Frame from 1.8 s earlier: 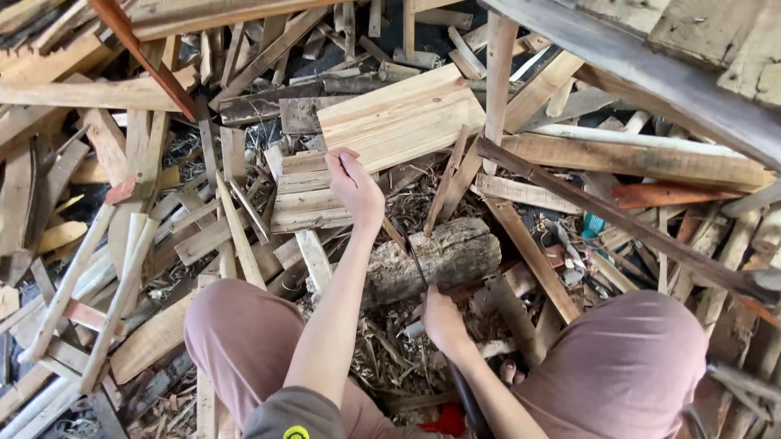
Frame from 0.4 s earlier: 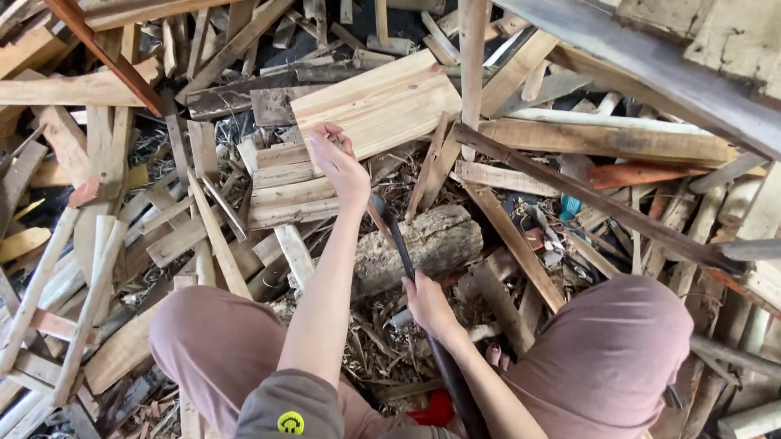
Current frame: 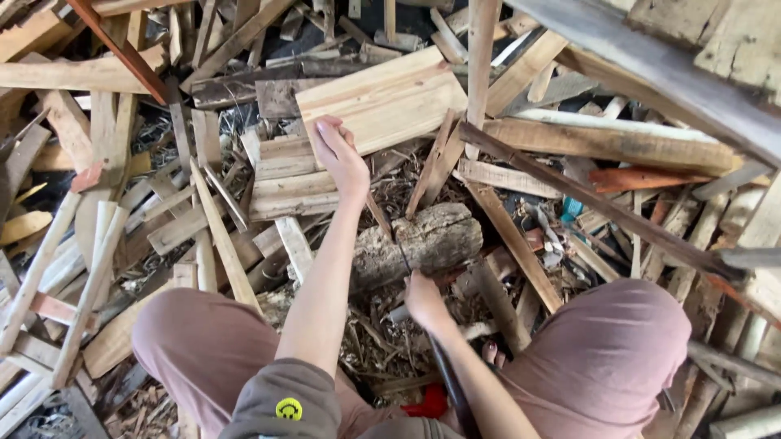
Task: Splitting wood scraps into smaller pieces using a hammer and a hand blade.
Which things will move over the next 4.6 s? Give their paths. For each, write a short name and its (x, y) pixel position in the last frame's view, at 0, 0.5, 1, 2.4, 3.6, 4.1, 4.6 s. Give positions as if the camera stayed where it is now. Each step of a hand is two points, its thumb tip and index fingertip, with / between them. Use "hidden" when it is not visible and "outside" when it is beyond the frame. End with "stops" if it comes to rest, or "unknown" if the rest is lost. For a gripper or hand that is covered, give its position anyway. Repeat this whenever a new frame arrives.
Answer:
short light-brown wooden slat: (367, 199) (357, 197) (299, 235) (400, 311) (426, 303) (427, 310) (384, 250)
dark hooked blade with long handle: (420, 299) (422, 303) (443, 311) (433, 340) stops
left hand: (318, 120)/(338, 121) (301, 136)/(324, 138) (206, 193)/(218, 211) (359, 177)/(379, 175) (369, 193)/(398, 177) (370, 195)/(392, 208) (336, 183)/(350, 179)
right hand: (402, 280)/(410, 276) (404, 275)/(413, 272) (439, 263)/(428, 296) (419, 349)/(382, 342) (453, 330)/(396, 337) (452, 351)/(396, 359) (455, 288)/(472, 274)

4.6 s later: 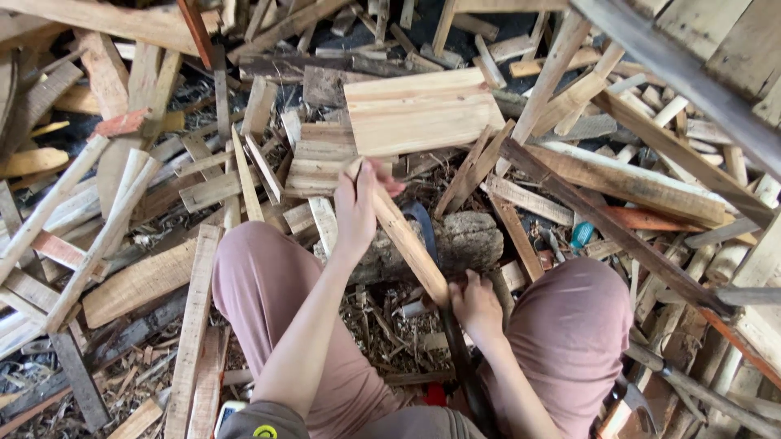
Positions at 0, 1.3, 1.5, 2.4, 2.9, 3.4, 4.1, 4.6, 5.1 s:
short light-brown wooden slat: (400, 234) (401, 210) (401, 210) (388, 200) (389, 205) stops
dark hooked blade with long handle: (449, 320) (452, 290) (449, 290) (422, 291) (407, 286) (406, 277) (420, 268) (417, 270) (424, 273)
left hand: (368, 163)/(380, 162) (398, 199)/(396, 161) (398, 197)/(396, 159) (357, 159)/(371, 167) (350, 174)/(364, 185) (342, 176)/(355, 191) (353, 173)/(367, 190) (341, 175)/(355, 187) (348, 179)/(363, 198)
right hand: (448, 286)/(463, 276) (438, 278)/(448, 267) (434, 281)/(446, 267) (415, 286)/(410, 278) (404, 272)/(408, 274) (400, 275)/(404, 273) (412, 258)/(420, 249) (413, 262)/(418, 254) (414, 261)/(411, 271)

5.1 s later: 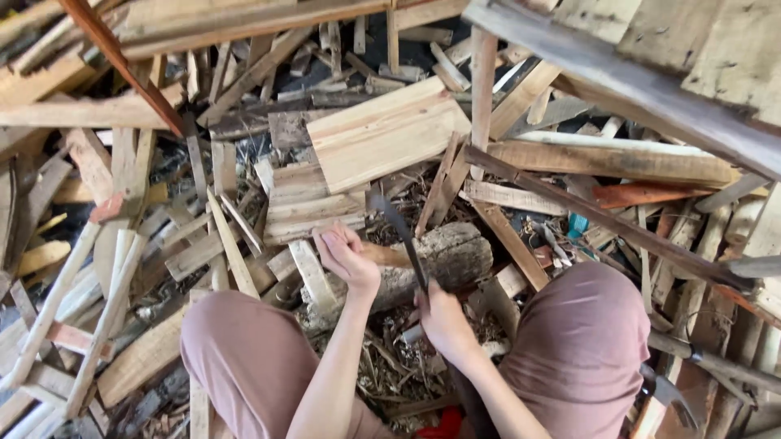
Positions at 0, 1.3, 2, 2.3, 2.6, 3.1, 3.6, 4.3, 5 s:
short light-brown wooden slat: (376, 252) (394, 252) (384, 254) (382, 251) (375, 247) stops
left hand: (328, 232)/(347, 247) (359, 240)/(376, 249) (363, 223)/(371, 240) (358, 223)/(364, 237) (342, 226)/(352, 242) (334, 232)/(340, 250) (340, 223)/(348, 240) (344, 208)/(350, 213) (351, 224)/(357, 233)
right hand: (418, 296)/(419, 307) (416, 301)/(417, 308) (419, 286)/(412, 295) (415, 294)/(414, 304) (419, 292)/(427, 290) (413, 295)/(423, 284) (414, 305)/(422, 294) (420, 294)/(426, 286) (425, 318)/(432, 304)

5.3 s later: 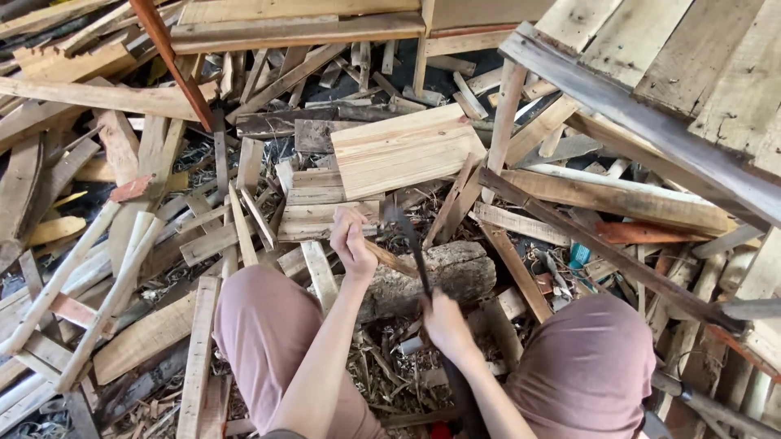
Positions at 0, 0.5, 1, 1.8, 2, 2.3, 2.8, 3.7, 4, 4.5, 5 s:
dark hooked blade with long handle: (434, 311) (421, 324) (427, 333) (435, 296) (430, 314) (428, 314) (424, 317) (442, 307) (427, 329) (422, 329) (421, 324)
left hand: (353, 222)/(361, 238) (365, 214)/(367, 228) (366, 216)/(371, 225) (368, 213)/(375, 230) (373, 208)/(380, 225) (370, 213)/(377, 229) (361, 223)/(367, 239) (367, 210)/(374, 227) (355, 209)/(362, 226) (353, 201)/(359, 221) (354, 202)/(361, 220)
right hand: (419, 299)/(420, 310) (411, 316)/(419, 332) (418, 318)/(427, 330) (420, 288)/(419, 302) (423, 304)/(422, 313) (416, 294)/(419, 308) (412, 310)/(417, 321) (425, 302)/(422, 318) (421, 319)/(424, 323) stops

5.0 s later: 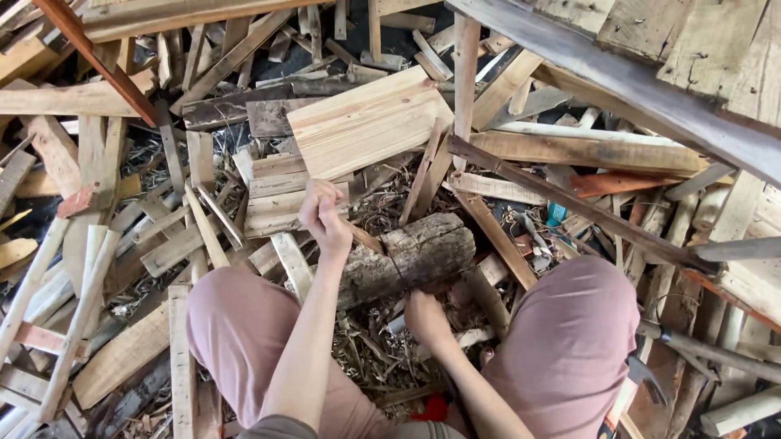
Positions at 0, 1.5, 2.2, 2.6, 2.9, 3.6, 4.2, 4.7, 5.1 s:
short light-brown wooden slat: (356, 233) (351, 235) (358, 238) (362, 227) (361, 228) (377, 235) (368, 232) (316, 218) (436, 267)
dark hooked blade with long handle: (415, 307) (422, 301) (416, 305) (418, 308) (410, 282) (422, 281) (434, 285) (429, 317) outside
left hand: (327, 193)/(337, 211) (309, 197)/(323, 220) (320, 199)/(333, 217) (336, 185)/(350, 205) (330, 181)/(344, 201) (359, 173)/(369, 192) (340, 175)/(351, 195) (210, 218)/(240, 233) (318, 218)/(327, 234)
right hand: (412, 304)/(415, 308) (417, 300)/(419, 306) (410, 280)/(412, 288) (421, 294)/(429, 299) (416, 263)/(421, 274) (426, 259)/(432, 258) (427, 267)/(431, 272) (422, 288)/(433, 282) (453, 285)/(451, 244)

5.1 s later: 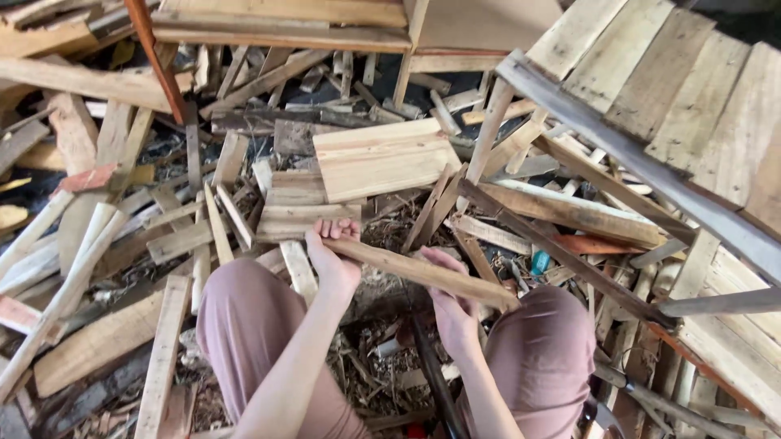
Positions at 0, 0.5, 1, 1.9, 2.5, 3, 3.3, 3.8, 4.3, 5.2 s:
short light-brown wooden slat: (417, 271) (468, 296) (426, 297) (339, 259) (406, 268) (387, 240) (359, 241) (337, 259) (365, 251) (383, 248)
dark hooked blade with long handle: (417, 329) (417, 329) (417, 329) (417, 329) (417, 329) (417, 329) (406, 334) (407, 325) (409, 318) (397, 311)
left hand: (318, 219)/(324, 234) (376, 223)/(396, 214) (398, 244)/(403, 218) (238, 204)/(279, 183) (371, 246)/(359, 203) (395, 259)/(379, 235) (381, 251)/(359, 221) (322, 210)/(334, 214) (378, 256)/(362, 234) (391, 264)/(382, 248)
right hand: (432, 284)/(434, 251) (474, 324)/(493, 289) (414, 351)/(405, 339) (415, 339)/(435, 307) (414, 271)/(417, 271) (420, 278)/(434, 258) (392, 327)/(413, 305) (398, 317)/(414, 306) (409, 292)/(393, 301) (428, 322)/(420, 289)

